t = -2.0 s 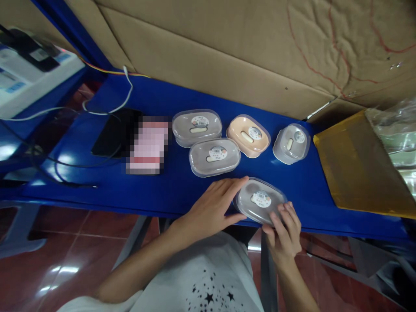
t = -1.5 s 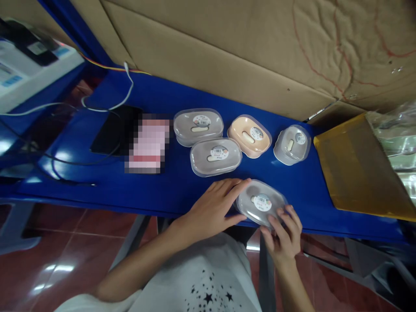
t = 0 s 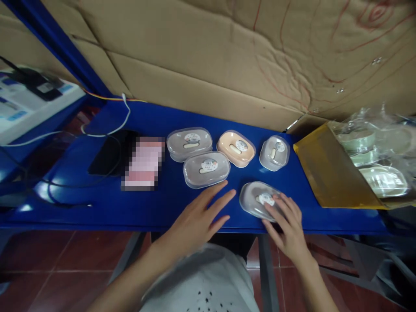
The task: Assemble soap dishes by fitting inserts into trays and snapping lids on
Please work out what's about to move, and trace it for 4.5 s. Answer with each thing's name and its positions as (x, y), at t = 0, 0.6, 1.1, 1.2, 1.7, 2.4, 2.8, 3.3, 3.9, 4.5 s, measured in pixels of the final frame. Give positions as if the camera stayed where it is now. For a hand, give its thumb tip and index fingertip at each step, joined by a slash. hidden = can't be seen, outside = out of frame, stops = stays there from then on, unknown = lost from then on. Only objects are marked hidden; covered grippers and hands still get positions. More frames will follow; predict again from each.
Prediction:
clear lid with sticker: (262, 200) (306, 180) (306, 180) (306, 180) (306, 180) (306, 180) (306, 180) (306, 180) (306, 180) (296, 179)
grey slotted insert: (261, 202) (304, 182) (304, 182) (304, 182) (304, 182) (304, 182) (304, 182) (304, 182) (304, 182) (295, 181)
clear lid with sticker: (190, 142) (190, 142) (190, 142) (190, 142) (197, 143) (199, 141) (199, 141) (205, 128) (194, 119) (194, 119)
grey slotted insert: (190, 145) (190, 145) (190, 145) (190, 145) (190, 145) (190, 145) (190, 145) (207, 138) (204, 151) (204, 151)
clear lid with sticker: (207, 168) (211, 169) (201, 120) (196, 119) (196, 119) (196, 119) (196, 119) (196, 119) hidden hidden
grey slotted insert: (207, 171) (207, 171) (207, 171) (207, 171) (207, 171) (207, 171) (207, 171) (207, 171) (218, 171) (207, 129)
clear lid with sticker: (237, 147) (241, 145) (253, 134) (248, 129) stops
peach slotted insert: (236, 149) (236, 149) (236, 149) (236, 149) (237, 149) (245, 151) stops
clear lid with sticker: (275, 152) (275, 152) (275, 152) (275, 152) (275, 152) (289, 142) (296, 145) stops
grey slotted insert: (274, 154) (274, 154) (274, 154) (274, 154) (274, 154) (274, 154) (268, 147) (268, 141) (271, 137) (271, 137)
left hand: (225, 213)/(236, 190) (208, 176)/(209, 160) (198, 127)/(196, 115) (196, 130)/(193, 115) (195, 139)/(196, 131) (198, 157)/(197, 148) (196, 156)/(200, 148) (200, 140)/(205, 135) (220, 185)/(227, 177) (209, 147)/(218, 141)
right hand: (266, 219)/(265, 205) (243, 171)/(242, 152) (252, 148)/(248, 138) (249, 150)/(244, 144) (237, 160)/(233, 151) (279, 142)/(286, 132) (266, 147)/(267, 144) (262, 150)/(263, 142) (264, 148)/(255, 138) (283, 180)/(294, 165)

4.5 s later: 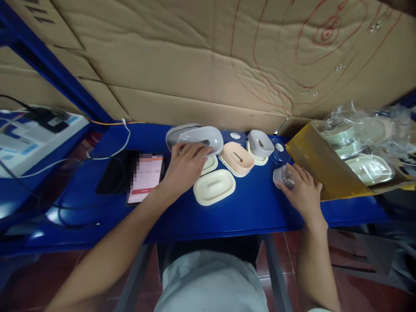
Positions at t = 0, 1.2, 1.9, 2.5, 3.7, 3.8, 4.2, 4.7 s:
clear lid with sticker: (287, 177) (272, 173) (288, 180) stops
grey slotted insert: (287, 179) (266, 194) (269, 195) (283, 152) stops
grey slotted insert: (197, 161) (197, 161) (197, 161) (199, 162) (203, 138) stops
grey slotted insert: (200, 141) (184, 138) stops
cream oval tray: (214, 187) (214, 187) (218, 187) (214, 190) (214, 190) (214, 190) (217, 193) (216, 199)
peach slotted insert: (237, 158) (237, 158) (237, 158) (237, 158) (254, 138) (259, 138) stops
left hand: (204, 157)/(212, 150) (247, 214)/(255, 198) (220, 197)/(223, 188) (203, 184)/(203, 168) (205, 164)/(210, 160) (211, 174)/(212, 170) (218, 206)/(221, 196) (196, 160)/(202, 148)
right hand: (278, 180)/(286, 165) (263, 168)/(268, 165) (263, 210)/(260, 195) (279, 166)/(274, 158) (258, 152)/(255, 143) (260, 150)/(257, 141) (246, 164)/(238, 159) (238, 177)/(229, 176)

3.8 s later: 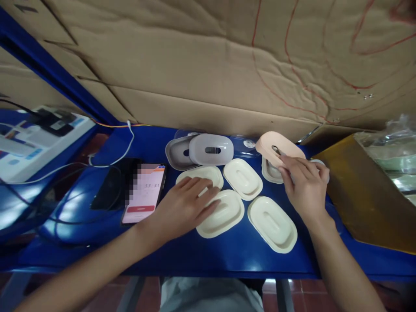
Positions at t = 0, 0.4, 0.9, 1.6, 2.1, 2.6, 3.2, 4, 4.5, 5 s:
clear lid with sticker: (186, 158) (186, 158) (186, 158) (186, 158) (186, 158) (186, 158) (186, 158) (186, 158) (195, 154) (218, 224)
grey slotted insert: (211, 150) (211, 150) (210, 151) (219, 210) (221, 219) (220, 217) (219, 230) stops
grey slotted insert: (181, 153) (181, 153) (181, 153) (181, 153) (181, 153) (181, 153) (206, 170) (220, 202) (245, 171) (246, 170)
left hand: (217, 199)/(219, 193) (223, 237)/(227, 223) (201, 175)/(209, 162) (207, 227)/(211, 220) (207, 242)/(212, 230) (188, 212)/(194, 198) (178, 170)/(177, 167) (198, 225)/(204, 210) (182, 156)/(179, 137) (193, 218)/(201, 222)
right hand: (281, 170)/(278, 157) (261, 187)/(252, 179) (250, 200)/(239, 197) (239, 228)/(232, 210) (233, 243)/(225, 225) (227, 247)/(222, 227) (241, 219)/(240, 196) (249, 217)/(230, 216) (252, 191)/(247, 176) (233, 258)/(223, 223)

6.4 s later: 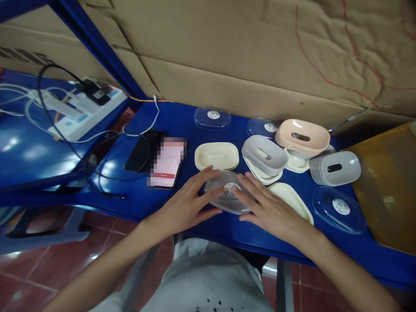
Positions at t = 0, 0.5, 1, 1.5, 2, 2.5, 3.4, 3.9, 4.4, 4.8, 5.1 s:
clear lid with sticker: (229, 191) (231, 188) (234, 198) (231, 204) (216, 193) (205, 195) (207, 144) stops
grey slotted insert: (229, 194) (231, 192) (234, 203) (232, 210) (216, 199) (205, 199) (207, 148) stops
cream oval tray: (216, 157) (216, 157) (216, 157) (216, 157) (216, 157) (217, 159) (249, 199) (241, 188) (238, 180) hidden hidden
grey slotted insert: (265, 154) (265, 154) (265, 154) (265, 154) (265, 154) (265, 154) (269, 156) (247, 178) (240, 182) (240, 183) (240, 185)
cream oval tray: (229, 198) (231, 195) (234, 206) (231, 213) (216, 203) (206, 204) hidden hidden hidden hidden hidden
left hand: (218, 207)/(227, 188) (221, 203)/(235, 184) (226, 219)/(234, 193) (225, 226)/(232, 199) (216, 215)/(216, 183) (204, 213)/(203, 193) (231, 191)/(240, 175) (226, 196)/(232, 161) (227, 200)/(235, 168) (224, 201)/(235, 170) (225, 209)/(237, 181)
right hand: (240, 214)/(231, 187) (243, 209)/(233, 186) (250, 218)/(235, 194) (245, 224)/(235, 187) (249, 210)/(244, 175) (234, 175)/(225, 159) (272, 180)/(268, 162) (258, 203)/(250, 191) (254, 201)/(243, 191) (252, 203)/(242, 193) (257, 204)/(241, 195)

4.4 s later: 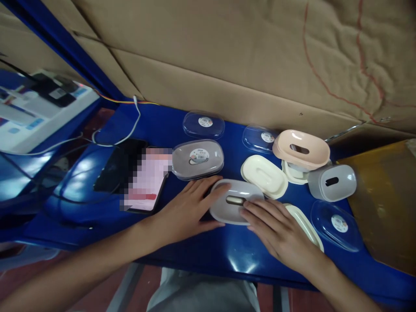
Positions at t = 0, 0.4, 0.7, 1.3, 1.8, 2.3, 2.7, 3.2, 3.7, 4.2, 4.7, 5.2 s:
clear lid with sticker: (204, 126) (204, 126) (204, 126) (205, 127) (222, 116) (236, 201) (232, 203) (231, 204) (232, 206) (233, 205) (233, 198) (232, 196)
grey slotted insert: (236, 200) (235, 202) (235, 204) (234, 201) (234, 202) (237, 206) (233, 208) (231, 209) (232, 209) (234, 209) (234, 201) (232, 199)
left hand: (221, 223)/(230, 187) (218, 223)/(231, 189) (219, 233)/(232, 201) (196, 141)/(203, 116) (210, 129)/(212, 109) (223, 221)/(234, 197) (215, 227)/(228, 202) (215, 230)/(222, 201) (215, 228)/(222, 205) (230, 228)/(235, 203) (230, 216)/(244, 189) (241, 216)/(248, 187)
right hand: (253, 225)/(239, 214) (250, 227)/(239, 216) (255, 226)/(237, 217) (255, 223)/(238, 213) (253, 226)/(241, 212) (256, 221)/(249, 201) (256, 222)/(243, 209) (257, 223)/(240, 214) (256, 227)/(241, 220) (256, 227)/(243, 223) (260, 217)/(250, 201) (260, 217)/(245, 203)

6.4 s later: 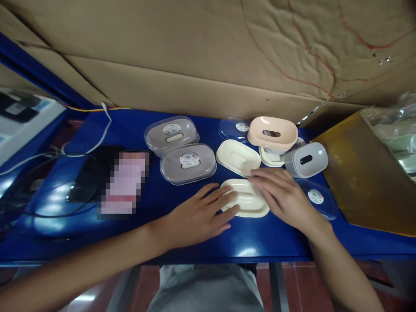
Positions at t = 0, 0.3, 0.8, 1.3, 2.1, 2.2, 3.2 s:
cream oval tray: (245, 198) (230, 206) (228, 197) (227, 200) hidden hidden hidden
peach slotted insert: (272, 133) (272, 133) (244, 172) (223, 191) (219, 190) (217, 192) (223, 209)
cream oval tray: (239, 158) (239, 158) (239, 158) (239, 158) (235, 172) (231, 181) (230, 158)
left hand: (229, 223)/(238, 211) (219, 225)/(218, 217) (206, 207)/(214, 189) (206, 206)/(216, 182) (207, 209)/(207, 172) (208, 209)/(204, 166) (201, 226)/(210, 214)
right hand: (259, 189)/(246, 184) (263, 171)/(255, 155) (256, 194)/(246, 181) (234, 211)/(222, 205) (252, 191)/(242, 184) (251, 201)/(238, 194) (245, 148)/(236, 134)

